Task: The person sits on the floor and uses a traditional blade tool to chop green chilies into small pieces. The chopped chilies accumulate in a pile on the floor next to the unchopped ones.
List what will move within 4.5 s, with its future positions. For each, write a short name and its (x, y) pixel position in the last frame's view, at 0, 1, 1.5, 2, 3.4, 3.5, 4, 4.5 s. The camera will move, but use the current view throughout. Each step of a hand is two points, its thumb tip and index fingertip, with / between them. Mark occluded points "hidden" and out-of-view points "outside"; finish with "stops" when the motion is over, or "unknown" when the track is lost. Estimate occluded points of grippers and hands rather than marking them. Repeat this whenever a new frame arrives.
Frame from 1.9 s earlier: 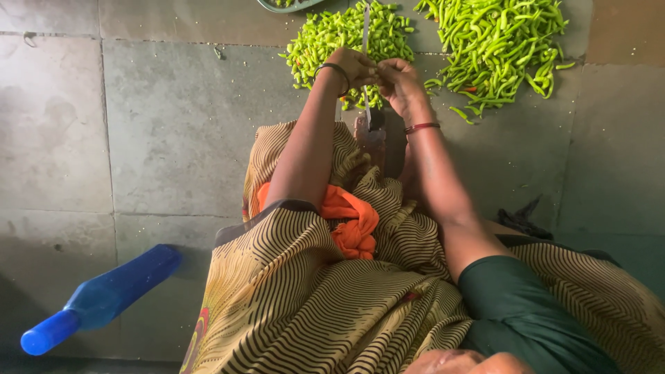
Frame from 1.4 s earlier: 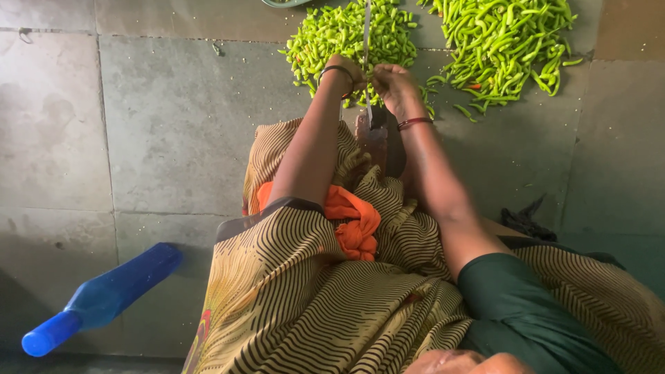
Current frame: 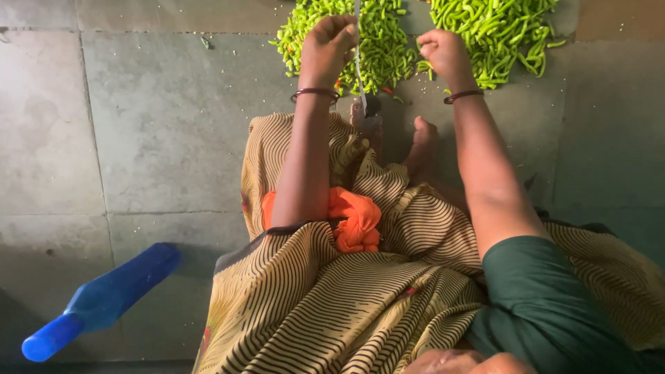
left hand: (351, 26)/(355, 21) (370, 97)/(365, 102) (371, 92)/(365, 97) (372, 55)/(366, 56) (362, 67)/(359, 67) (361, 56)/(359, 56) (373, 55)/(374, 54) (354, 69)/(355, 68)
right hand: (423, 50)/(419, 42) (404, 64)/(401, 59) (409, 61)/(413, 61) (390, 75)/(391, 67) (375, 64)/(374, 62) (376, 53)/(375, 51) (378, 49)/(379, 48) (371, 58)/(371, 58)

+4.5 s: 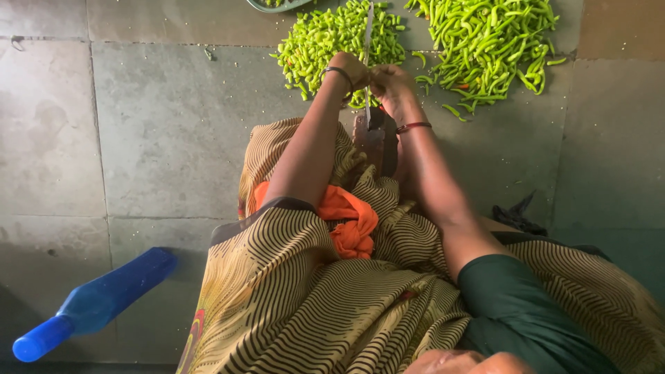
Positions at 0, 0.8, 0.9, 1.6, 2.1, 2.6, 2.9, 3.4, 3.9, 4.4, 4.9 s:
curved green chili: (421, 56) hidden hidden (413, 73) (413, 69) (378, 75) (375, 70) (369, 78) (367, 71) (366, 83) hidden
left hand: (357, 81)/(358, 80) (349, 47)/(352, 40) (350, 55)/(349, 57) (352, 60)/(354, 54) (359, 58)/(362, 52) (371, 75)/(375, 66) (374, 85)/(370, 77) (363, 89)/(356, 87) (362, 64)/(362, 59) (360, 91)/(353, 91) (348, 54)/(355, 50)
right hand: (375, 72)/(375, 72) (390, 50)/(389, 46) (411, 47)/(409, 44) (416, 76)/(421, 70) (413, 80)/(418, 79) (379, 72)/(377, 72) (381, 74)/(380, 69) (376, 77)/(376, 73) (378, 67)/(378, 64) (373, 78)/(374, 76) (386, 56)/(384, 50)

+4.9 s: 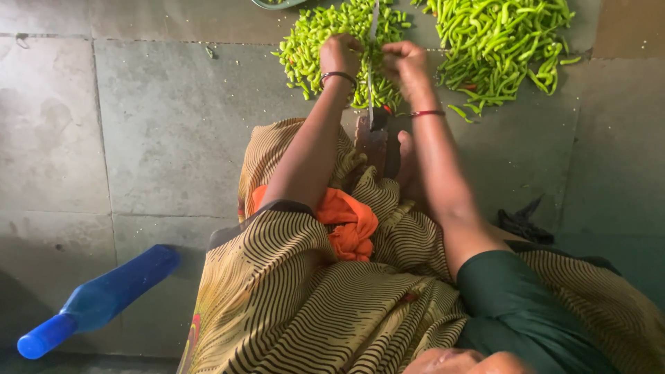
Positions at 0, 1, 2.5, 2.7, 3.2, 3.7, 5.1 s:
green chili: hidden (418, 98) (379, 65) (394, 69) (398, 68) (371, 79) hidden
left hand: (351, 54)/(359, 49) (366, 41)/(363, 36) (358, 59)/(363, 57) (354, 73)/(355, 72) (357, 83)/(352, 82) (371, 84)/(367, 85) (359, 104)/(357, 101)
right hand: (389, 56)/(388, 49) (416, 98)/(420, 92) (387, 63)/(384, 58) (400, 67)/(400, 62) (404, 67)/(404, 62) (378, 76)/(375, 71) (384, 98)/(400, 81)

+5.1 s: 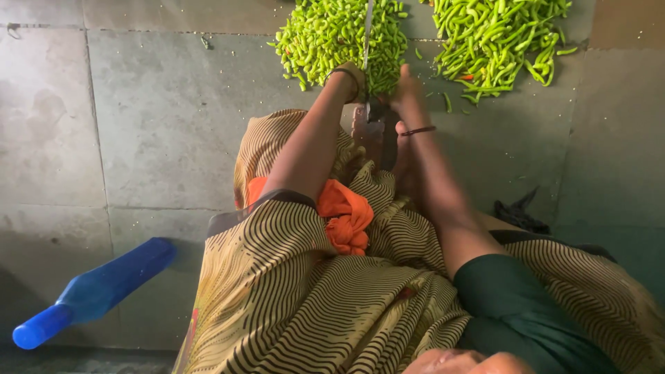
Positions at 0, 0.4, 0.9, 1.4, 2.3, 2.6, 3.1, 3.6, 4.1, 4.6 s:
green chili: hidden hidden hidden (401, 43) (379, 62) (376, 73) hidden hidden hidden hidden
left hand: (357, 95)/(355, 92) (351, 50)/(345, 46) (342, 26)/(343, 19) (349, 10)/(349, 7) (374, 74)/(368, 68) (368, 79)/(363, 76) (359, 22)/(364, 18) (360, 14)/(360, 11) (364, 84)/(362, 80) (358, 43)/(365, 38)
right hand: (382, 89)/(398, 72) (378, 40)/(382, 16) (416, 45)/(413, 42) (396, 47)/(400, 41) (384, 61)/(384, 56) (381, 70)/(381, 68) (402, 43)/(398, 41) (401, 38)/(403, 36) (380, 68)/(381, 67) (420, 53)/(422, 51)

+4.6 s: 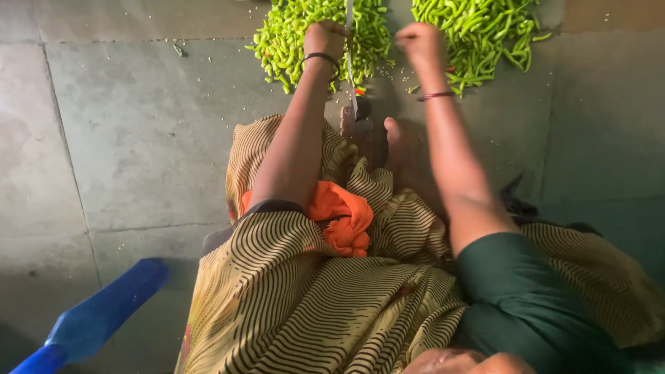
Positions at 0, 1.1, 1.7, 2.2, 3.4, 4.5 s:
long green chili: hidden (499, 103) (499, 103) (499, 103) (499, 103) (495, 90)
left hand: (339, 39)/(345, 35) (347, 63)/(341, 62) (338, 40)/(345, 34) (346, 66)/(344, 61) (350, 42)/(343, 48) (349, 38)/(349, 40)
right hand: (400, 46)/(402, 45) (373, 55)/(371, 52) (377, 47)/(377, 38) (404, 76)/(408, 60) (381, 52)/(382, 46) (492, 90)/(501, 93)

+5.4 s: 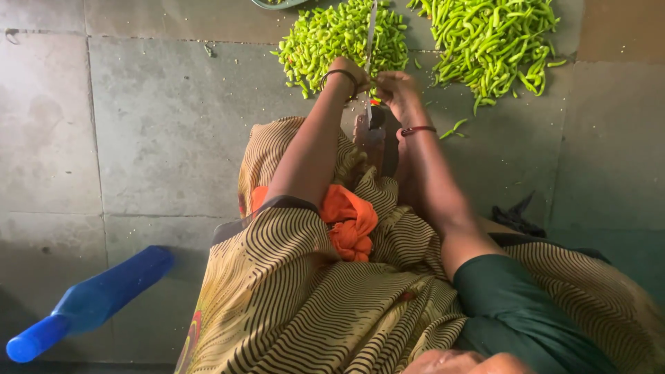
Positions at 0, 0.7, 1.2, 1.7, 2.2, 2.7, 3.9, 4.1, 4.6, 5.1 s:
left hand: (365, 88)/(358, 85) (354, 86)/(357, 83) (352, 85)/(356, 84) (356, 56)/(359, 50) (361, 65)/(357, 62) (369, 56)/(371, 59) (350, 65)/(349, 57) (339, 64)/(337, 56) (334, 48)/(330, 36) (342, 43)/(337, 28)
right hand: (382, 77)/(382, 76) (374, 76)/(374, 75) (374, 76)/(375, 74) (382, 64)/(383, 59) (384, 74)/(384, 66) (444, 130)/(454, 129) (464, 75)/(465, 74) (461, 64)/(461, 63) (471, 68)/(473, 66) (472, 28)/(472, 33)

